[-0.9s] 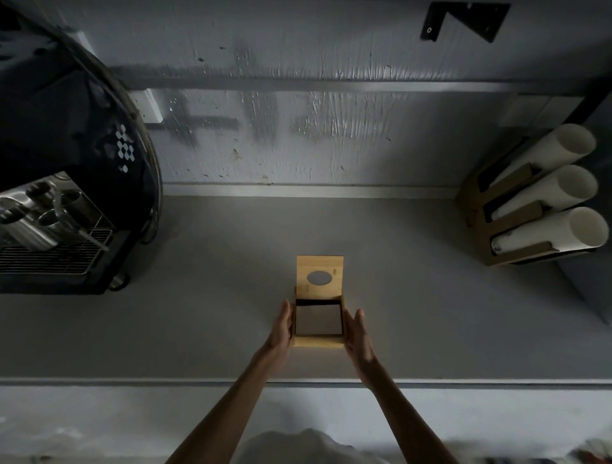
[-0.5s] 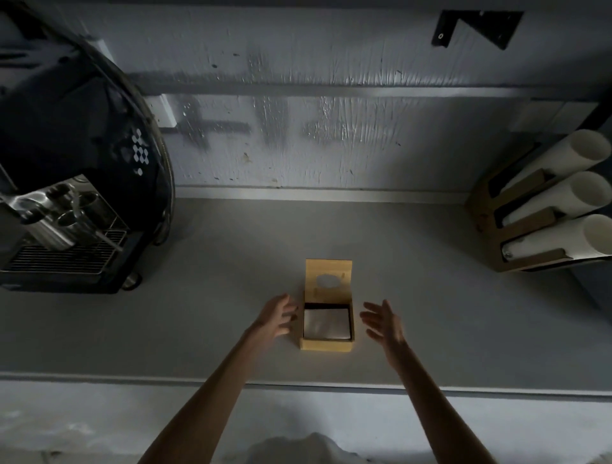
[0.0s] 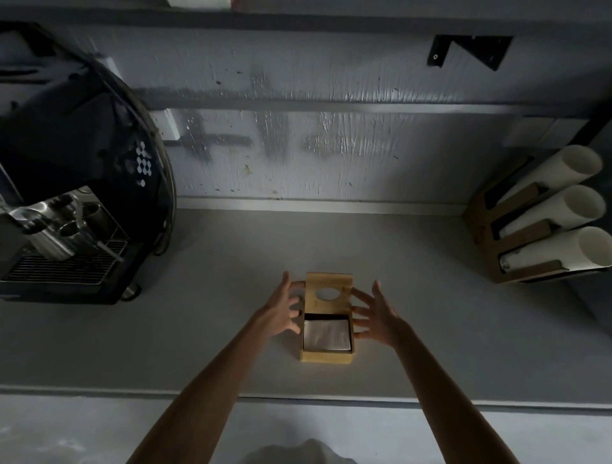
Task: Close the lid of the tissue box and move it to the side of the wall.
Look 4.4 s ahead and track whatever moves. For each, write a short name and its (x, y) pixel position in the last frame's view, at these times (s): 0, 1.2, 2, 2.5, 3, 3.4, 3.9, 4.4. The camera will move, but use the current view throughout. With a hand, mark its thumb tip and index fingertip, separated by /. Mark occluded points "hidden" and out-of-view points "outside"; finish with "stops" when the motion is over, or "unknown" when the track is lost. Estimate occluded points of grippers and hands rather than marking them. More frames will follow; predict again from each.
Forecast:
wooden tissue box with hinged lid: (327, 329) (327, 332) (329, 332) (375, 337) (388, 309) (397, 245) (393, 215) (393, 214)
left hand: (290, 272)/(307, 287) (310, 341)/(301, 316) (318, 346)/(317, 324) (364, 349)/(361, 329) (380, 325)/(358, 289) (388, 257)/(372, 237) (385, 226)/(375, 212) (382, 227)/(374, 207)
right hand: (375, 281)/(347, 291) (353, 336)/(364, 304) (347, 338)/(340, 327) (395, 349)/(390, 332) (388, 334)/(407, 291) (404, 261)/(410, 239) (399, 227)/(403, 211) (401, 228)/(405, 211)

